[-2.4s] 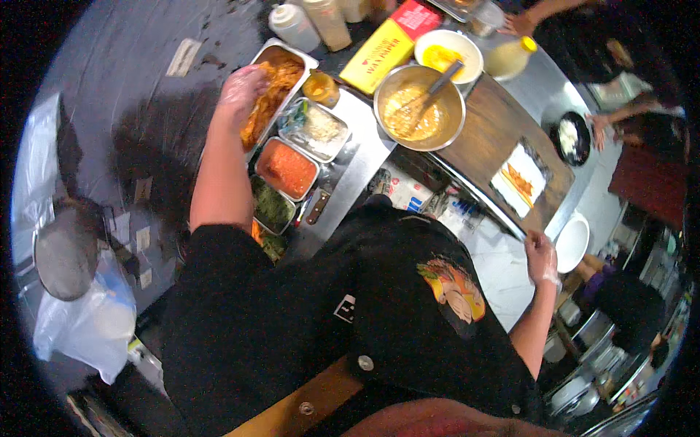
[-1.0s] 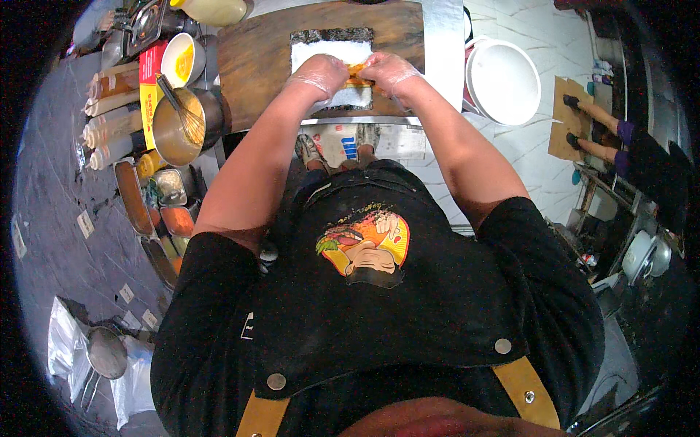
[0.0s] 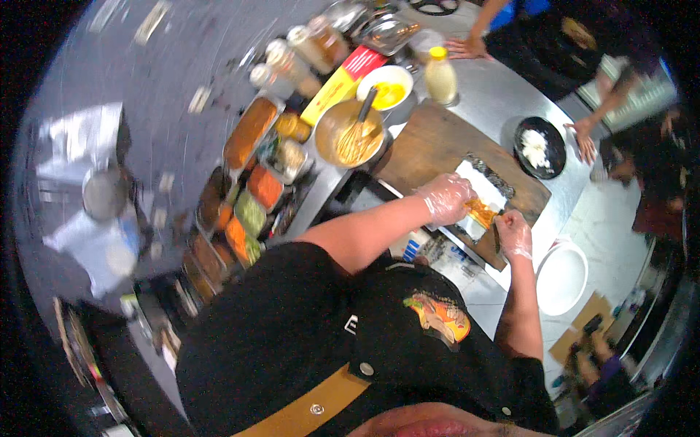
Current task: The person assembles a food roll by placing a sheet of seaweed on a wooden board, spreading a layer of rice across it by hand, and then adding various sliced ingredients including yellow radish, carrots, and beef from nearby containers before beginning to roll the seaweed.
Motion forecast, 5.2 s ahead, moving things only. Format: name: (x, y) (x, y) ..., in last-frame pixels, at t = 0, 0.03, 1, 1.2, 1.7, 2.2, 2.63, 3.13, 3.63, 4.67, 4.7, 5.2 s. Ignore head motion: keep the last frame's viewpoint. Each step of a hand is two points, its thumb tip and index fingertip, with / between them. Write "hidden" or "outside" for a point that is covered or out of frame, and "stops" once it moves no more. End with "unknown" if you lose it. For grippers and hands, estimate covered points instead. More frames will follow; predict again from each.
handful of shredded beef: hidden hidden hidden hidden hidden (202, 257) (197, 244) (207, 237) (198, 242) (202, 247) (203, 250) (193, 254)
left hand: (463, 209)/(471, 200) (458, 210)/(466, 200) (214, 258)/(213, 254) (211, 267)/(205, 258) (220, 263)/(217, 254) (204, 259)/(201, 253) (201, 246)/(197, 240) (208, 245)/(208, 232) (201, 247)/(201, 241) (201, 250)/(200, 246) stops
right hand: (497, 219)/(503, 222) (498, 219)/(504, 223) (286, 184)/(291, 184) (291, 190)/(297, 185) (301, 194)/(309, 187) (305, 195)/(313, 188) (308, 197)/(315, 190) (318, 202)/(324, 195) (317, 202)/(324, 196) (316, 209)/(328, 202) (314, 210)/(326, 203) (319, 213)/(329, 209)

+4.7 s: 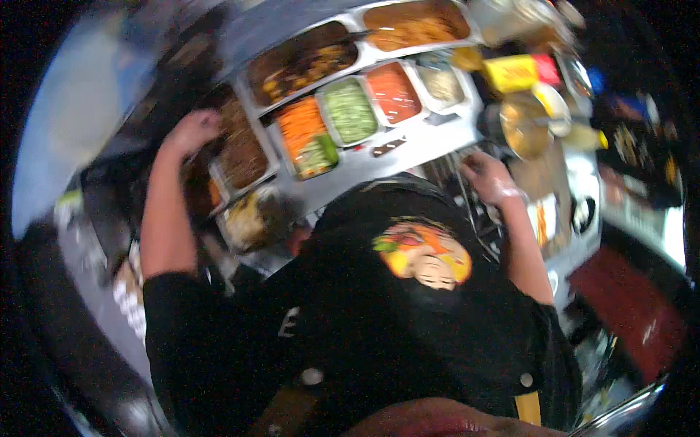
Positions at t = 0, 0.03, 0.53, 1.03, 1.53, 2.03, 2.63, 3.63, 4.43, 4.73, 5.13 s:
handful of shredded beef: (219, 127) (217, 131) (198, 134) (505, 159) (552, 226) (552, 224) (552, 223) (552, 223) (550, 225) (551, 221) (552, 218)
left hand: (216, 131)/(213, 124) (214, 134)/(212, 127) (205, 129)/(205, 123) (475, 156)/(473, 145) (536, 213)/(542, 210) (533, 206)/(537, 201) (535, 203)/(542, 200) (533, 199)/(539, 198) (533, 205)/(540, 203) (533, 197)/(537, 192) (534, 199)/(537, 193)
right hand: (464, 168)/(469, 164) (462, 167)/(468, 164) (464, 173)/(464, 171) (513, 221)/(510, 217) (543, 240)/(542, 236) (540, 223)/(540, 217) (540, 223)/(541, 218) (539, 226)/(542, 217) (538, 228)/(539, 218) (541, 221)/(540, 216) (543, 215)/(542, 209)

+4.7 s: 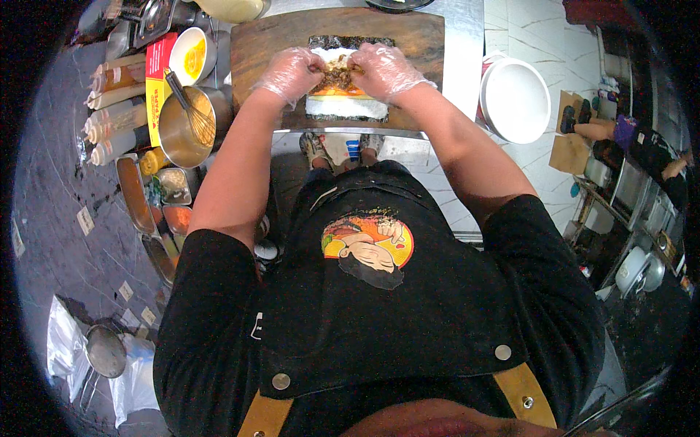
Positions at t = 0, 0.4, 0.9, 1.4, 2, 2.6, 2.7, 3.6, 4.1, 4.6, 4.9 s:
handful of shredded beef: (338, 76) (332, 75) (347, 76) (345, 70) (348, 68) stops
small clump of shredded beef: hidden hidden hidden hidden hidden (198, 298) (198, 304) (208, 298) (210, 297) (198, 309) (193, 316)
left hand: (319, 76)/(321, 62) (319, 79)/(318, 65) (323, 76)/(321, 60) (286, 163)/(281, 146) (199, 306)/(195, 305) (203, 299)/(199, 295) (201, 302)/(198, 298) (212, 297)/(207, 292) (216, 295)/(211, 294) (201, 307)/(198, 305) (196, 314)/(193, 311)
right hand: (357, 75)/(355, 69) (349, 67)/(346, 62) (376, 72)/(371, 65) (375, 64)/(378, 57) (337, 69)/(337, 65) (366, 98)/(371, 93) (355, 104)/(361, 100) (344, 111)/(350, 108) (348, 110)/(354, 107) stops

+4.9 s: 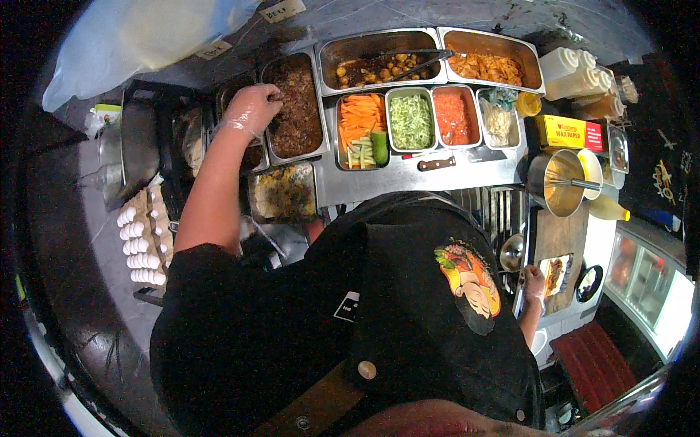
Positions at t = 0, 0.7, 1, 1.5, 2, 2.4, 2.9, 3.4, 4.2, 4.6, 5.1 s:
small clump of shredded beef: (275, 97) (259, 98) (360, 89) (558, 285) (547, 279) (547, 282) (547, 276) (553, 276) stops
left hand: (279, 104)/(276, 93) (266, 96)/(265, 91) (369, 96)/(367, 91) (553, 280)/(555, 274) (545, 274)/(548, 271) (543, 280)/(547, 274) (546, 264)/(551, 258) (559, 270)/(559, 263) (508, 163)/(507, 164) (432, 121)/(434, 123) (415, 110)/(416, 111)
right hand: (526, 266)/(525, 266) (520, 270)/(519, 272) (522, 286)/(519, 285) (538, 298)/(534, 295) (541, 286)/(543, 279) (540, 286)/(545, 279) (543, 283)/(545, 280) (544, 281)/(546, 277) (500, 236)/(508, 228) (436, 191)/(440, 186) (412, 160)/(418, 160)

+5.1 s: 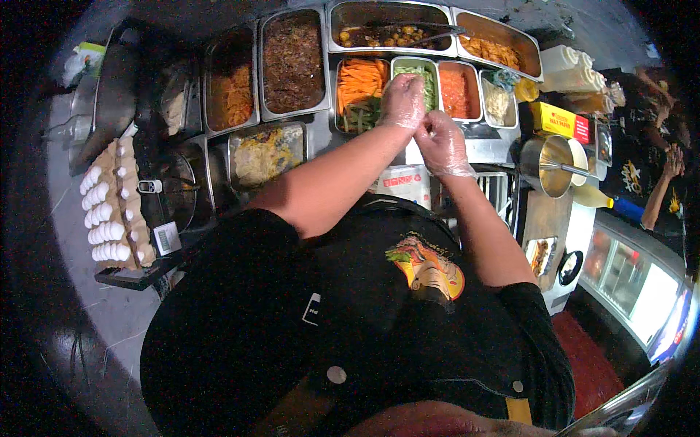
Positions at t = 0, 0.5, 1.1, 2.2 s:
left hand: (419, 79)/(418, 81) (427, 91)/(425, 87) (384, 151)/(386, 124) (426, 141)/(415, 124)
right hand: (417, 125)/(422, 126) (423, 105)/(429, 105) (401, 122)/(401, 114) (442, 74)/(429, 80)

